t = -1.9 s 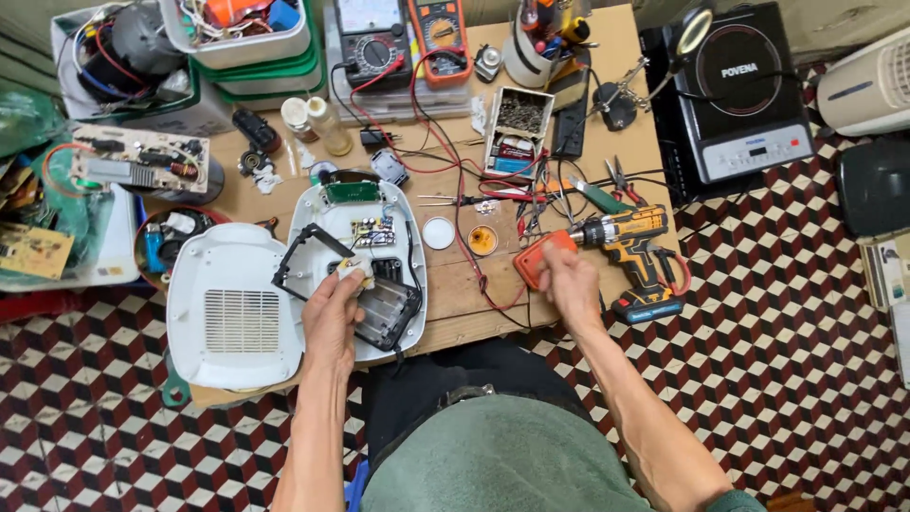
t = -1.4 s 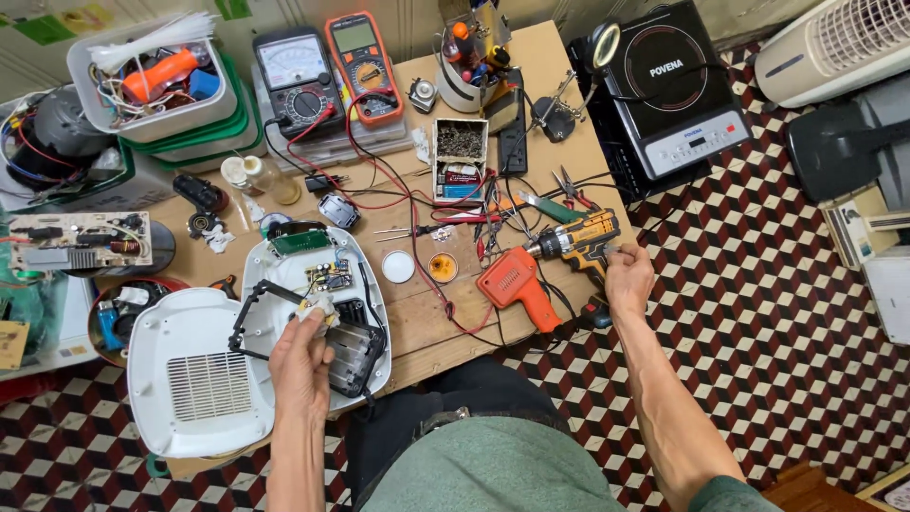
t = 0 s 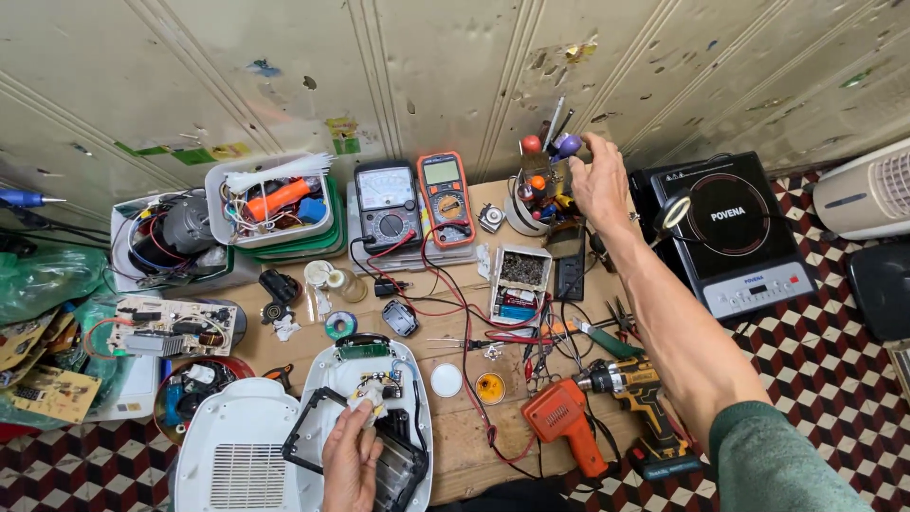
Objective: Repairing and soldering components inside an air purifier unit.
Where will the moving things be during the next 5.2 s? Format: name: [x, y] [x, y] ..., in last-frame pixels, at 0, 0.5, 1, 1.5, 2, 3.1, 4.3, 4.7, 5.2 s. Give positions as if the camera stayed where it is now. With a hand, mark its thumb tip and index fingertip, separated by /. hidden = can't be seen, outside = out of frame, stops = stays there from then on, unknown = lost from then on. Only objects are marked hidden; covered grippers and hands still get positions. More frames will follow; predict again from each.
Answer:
black plastic frame with metal grid: [364, 448] [362, 448] [352, 451] [350, 457] [338, 463] [332, 457] [335, 448] [341, 456] [355, 456]
small white component with yellow wires: [368, 400] [363, 398] [347, 401] [347, 412] [355, 432] [359, 442] [362, 437] [358, 437] [368, 436]
screwdriver with orange and blue handle: hidden hidden [565, 173] [483, 426] [415, 483] [385, 451] [387, 440] [404, 449] [507, 446]
left hand: [364, 408]/[366, 403] [359, 407]/[361, 404] [340, 408]/[338, 416] [331, 411]/[333, 415] [348, 439]/[356, 425] [362, 455]/[362, 431] [362, 451]/[367, 428] stops
right hand: [573, 159]/[585, 135] [543, 172]/[557, 172] [583, 187]/[586, 166] [504, 468]/[483, 418] [401, 491]/[406, 487] [376, 454]/[379, 457] [375, 446]/[377, 456] [395, 449]/[401, 464] [503, 450]/[511, 447]

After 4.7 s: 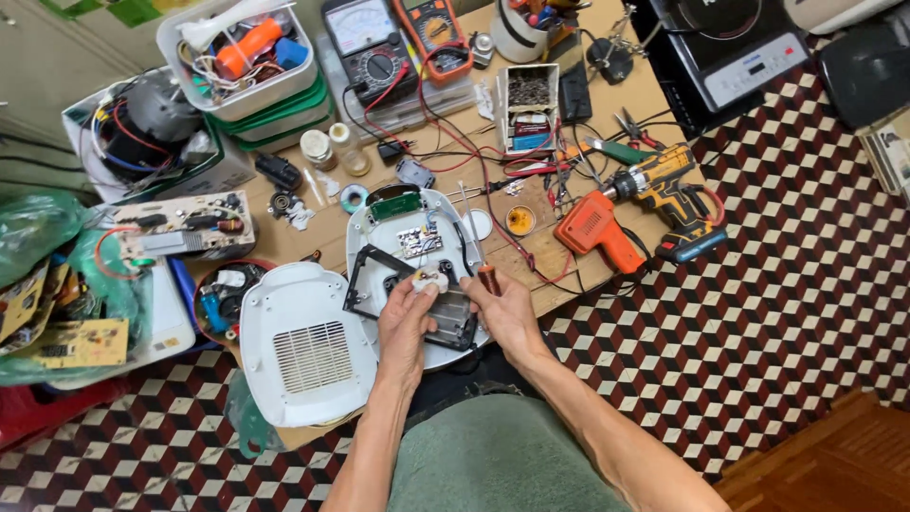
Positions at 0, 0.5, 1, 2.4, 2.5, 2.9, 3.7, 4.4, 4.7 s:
screwdriver with orange and blue handle: [485, 270] [559, 268] [548, 239] [532, 242] stops
left hand: [434, 290]/[430, 274] [438, 287]/[436, 273] [442, 292]/[437, 278] [443, 304]/[441, 288] [444, 303]/[444, 288] [430, 281]/[434, 275] [423, 273]/[424, 271] stops
right hand: [468, 282]/[476, 295] [554, 275]/[557, 275] [534, 268]/[542, 250] [441, 287]/[455, 288] [444, 284]/[452, 285] [485, 261]/[473, 259] [462, 290]/[447, 280] [460, 313]/[442, 297] [453, 319]/[440, 302]

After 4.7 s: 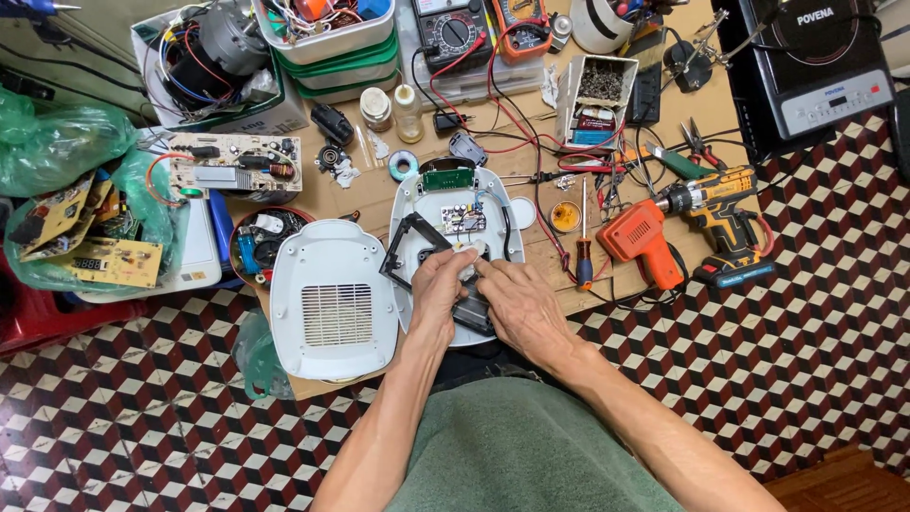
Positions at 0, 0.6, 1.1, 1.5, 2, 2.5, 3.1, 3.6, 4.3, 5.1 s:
right hand: [491, 304]/[483, 285] [489, 310]/[482, 288] [491, 308]/[481, 285] [486, 311]/[478, 283] [488, 315]/[477, 287] [489, 315]/[480, 292] [525, 279]/[526, 265] [505, 258]/[507, 252] [481, 248]/[476, 248] [481, 250]/[476, 250]

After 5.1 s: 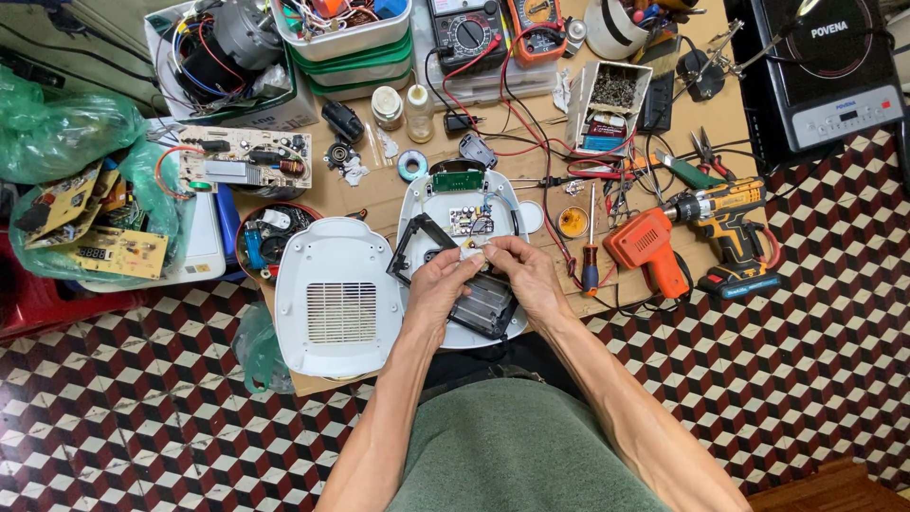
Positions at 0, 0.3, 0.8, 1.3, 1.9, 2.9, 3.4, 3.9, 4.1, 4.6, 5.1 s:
black plastic frame with metal grid: [461, 284] [461, 284] [463, 281] [467, 280] [464, 281] [476, 281] [481, 269] [464, 277] stops
small white component with yellow wires: [473, 253] [474, 253] [479, 246] [472, 246] [472, 244] [474, 232] [474, 227] [459, 239] stops
left hand: [478, 261]/[477, 253] [481, 260]/[474, 253] [480, 257]/[475, 251] [473, 247]/[474, 247] [463, 242]/[465, 245] [468, 239]/[468, 238] [469, 231]/[468, 232] [461, 248]/[456, 246] stops
right hand: [489, 252]/[483, 251] [489, 251]/[484, 251] [503, 244]/[494, 242] [516, 250]/[507, 243] [524, 269]/[514, 267] [634, 233]/[626, 235] [591, 85]/[593, 76] [543, 10]/outside [540, 13]/[547, 4] outside/[549, 7] [538, 0]/[546, 12]

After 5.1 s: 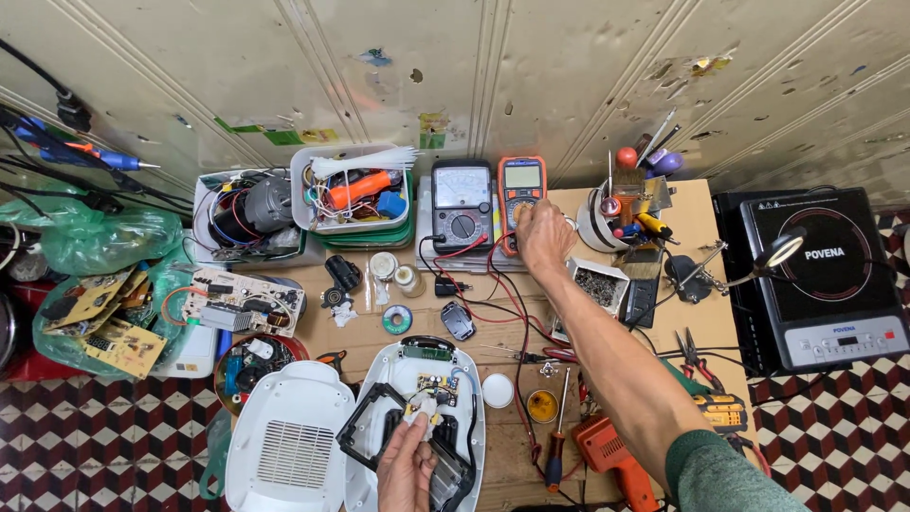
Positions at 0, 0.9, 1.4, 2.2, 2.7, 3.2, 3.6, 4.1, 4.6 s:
black plastic frame with metal grid: [412, 451] [402, 457] [401, 459] [403, 462] stops
small white component with yellow wires: [421, 410] [415, 414] [413, 417] [414, 424] [409, 428] [413, 424] stops
left hand: [421, 422]/[421, 417] [415, 427]/[415, 422] [412, 432]/[413, 425] [411, 431]/[410, 432] [405, 438]/[406, 435] [411, 432]/[410, 430] [413, 426]/[412, 422] [415, 434]/[414, 430] [415, 434]/[413, 431]
right hand: [527, 211]/[535, 219] [522, 231]/[517, 220] [526, 231]/[514, 217] [497, 309]/[502, 282] [549, 424]/[550, 432] [517, 479]/[528, 468] [525, 499]/[536, 490] [520, 443]/[526, 439] [524, 445]/[529, 444]

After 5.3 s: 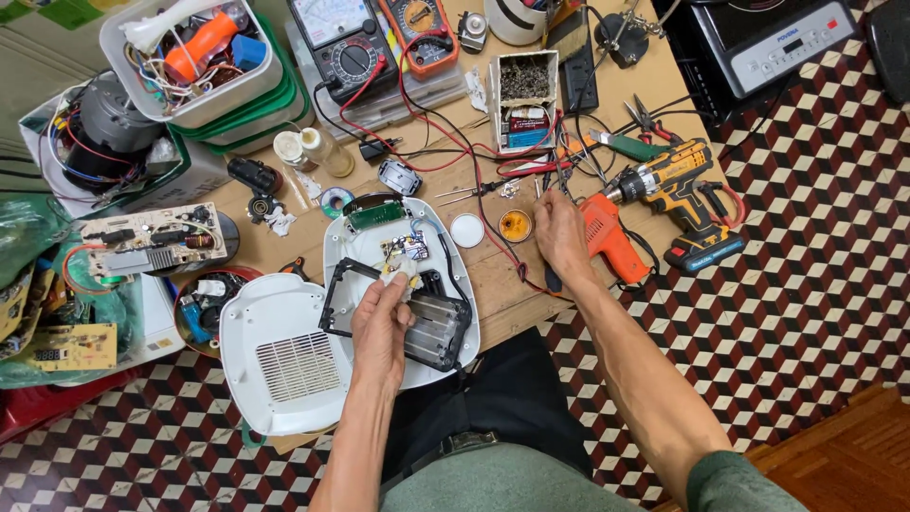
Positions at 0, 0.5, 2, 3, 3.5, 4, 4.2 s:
black plastic frame with metal grid: [404, 317] [402, 316] [413, 306] [412, 306] [416, 302] [406, 308] [399, 311]
small white component with yellow wires: [400, 273] [399, 272] [422, 254] [423, 250] [421, 245] [414, 255] [403, 259]
red and black multimeter probes: hidden hidden [588, 275] [588, 275] [596, 281] [606, 339] [546, 339]
left hand: [399, 280]/[399, 279] [398, 280]/[397, 282] [418, 261]/[416, 261] [418, 259]/[416, 257] [419, 256]/[417, 254] [407, 267]/[410, 262] [400, 272]/[403, 268]
right hand: [539, 205]/[541, 207] [553, 187]/[552, 187] [522, 299]/[531, 305] [565, 286]/[561, 299] [582, 297]/[576, 299] [596, 383]/[589, 359] [531, 329]/[515, 316]

